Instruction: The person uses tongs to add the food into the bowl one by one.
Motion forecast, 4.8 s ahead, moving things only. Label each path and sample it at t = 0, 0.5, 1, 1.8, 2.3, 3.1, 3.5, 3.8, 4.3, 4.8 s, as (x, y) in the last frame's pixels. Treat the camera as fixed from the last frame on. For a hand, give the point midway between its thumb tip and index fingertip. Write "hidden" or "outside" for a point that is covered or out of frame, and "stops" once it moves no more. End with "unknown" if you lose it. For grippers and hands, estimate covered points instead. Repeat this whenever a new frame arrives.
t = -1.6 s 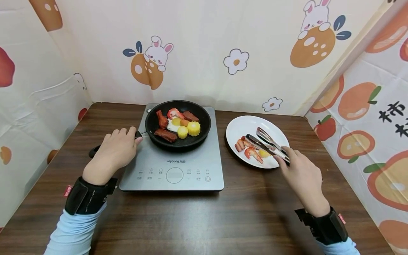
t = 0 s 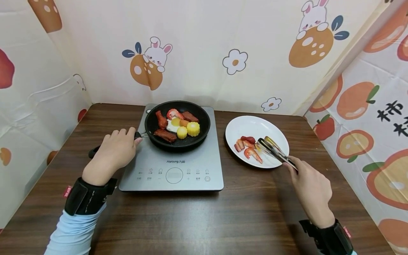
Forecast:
metal tongs: (277, 152) (263, 142) (229, 125) (186, 124) (187, 127) (186, 127) (190, 127) (198, 127) (224, 126) (262, 135)
yellow food chunk: (263, 145) (247, 134) (212, 118) (172, 120) (171, 125) stops
right hand: (289, 163) (276, 150) (241, 133) (197, 128) (197, 130) (196, 130) (201, 131) (210, 131) (237, 132) (273, 142)

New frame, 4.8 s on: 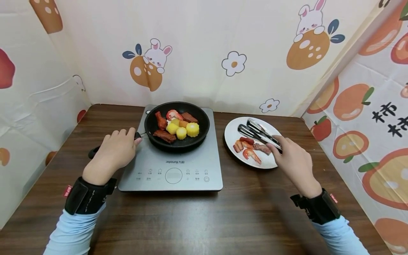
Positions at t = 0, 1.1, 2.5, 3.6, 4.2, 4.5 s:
metal tongs: (260, 135) (283, 151) (264, 140) (206, 131) (207, 133) (212, 132)
brown meat slice: (262, 148) (262, 148) (238, 134) (182, 141) stops
right hand: (272, 142) (294, 158) (274, 146) (218, 133) (220, 135) (224, 135)

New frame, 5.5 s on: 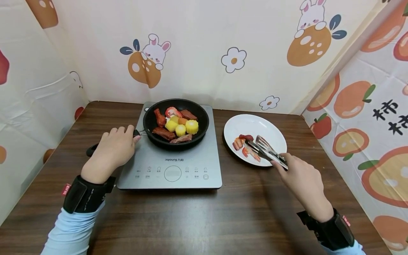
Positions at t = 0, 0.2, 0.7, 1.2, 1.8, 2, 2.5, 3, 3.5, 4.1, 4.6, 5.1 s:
metal tongs: (268, 152) (264, 158) (264, 158) (269, 158) (268, 154) (265, 147) (232, 132) (192, 135) (184, 136) (189, 131) (192, 132) (213, 129)
large red and white shrimp: (251, 152) (251, 152) (252, 153) (251, 150) (249, 145) (245, 138) (209, 123) (169, 129) (160, 135) stops
right hand: (277, 161) (276, 168) (275, 169) (277, 168) (277, 164) (276, 157) (244, 143) (204, 140) (195, 143) (199, 137) (203, 139) (222, 136)

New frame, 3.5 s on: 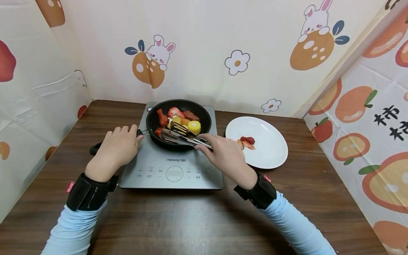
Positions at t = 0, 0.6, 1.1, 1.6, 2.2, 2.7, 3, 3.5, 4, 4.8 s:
metal tongs: (187, 137) (192, 132) (195, 133) (216, 130) (258, 137) (266, 144) (267, 142) (267, 144) (266, 139) (231, 127)
dark red drumstick: (248, 140) (248, 140) (248, 140) (248, 140) (248, 140) (248, 140) (248, 138) (249, 136) (247, 131) (207, 118)
right hand: (197, 143) (201, 138) (205, 140) (225, 137) (268, 144) (276, 151) (276, 152) (276, 153) (275, 148) (243, 138)

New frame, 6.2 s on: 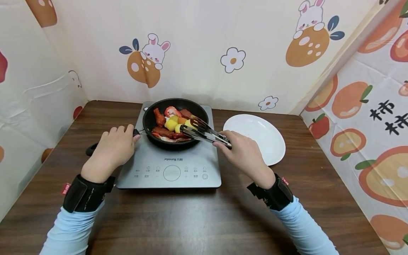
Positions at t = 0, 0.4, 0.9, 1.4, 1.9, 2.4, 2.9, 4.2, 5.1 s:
metal tongs: (205, 132) (203, 132) (240, 131) (258, 146) (254, 151) (254, 151) (252, 144) (186, 133) (203, 134)
striped pork belly piece: (237, 144) (237, 144) (237, 144) (237, 144) (237, 144) (238, 144) (235, 137) (167, 131) (165, 132)
right hand: (216, 140) (214, 141) (248, 139) (267, 154) (264, 162) (265, 163) (262, 156) (199, 141) (214, 141)

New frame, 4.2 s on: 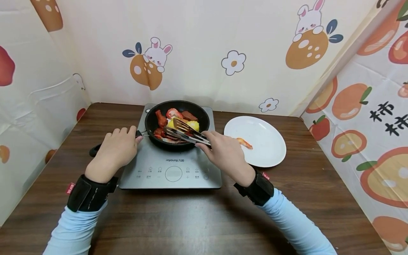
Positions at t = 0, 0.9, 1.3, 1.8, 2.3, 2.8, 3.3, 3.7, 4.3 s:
metal tongs: (187, 134) (204, 135) (234, 135) (256, 148) (257, 148) (256, 144) (239, 127) (201, 116) hidden
small orange shrimp: (245, 143) (245, 143) (245, 143) (245, 143) (244, 143) (241, 138) (222, 118) (186, 112) hidden
right hand: (200, 142) (215, 142) (244, 144) (264, 156) (265, 157) (265, 154) (248, 137) (210, 125) unknown

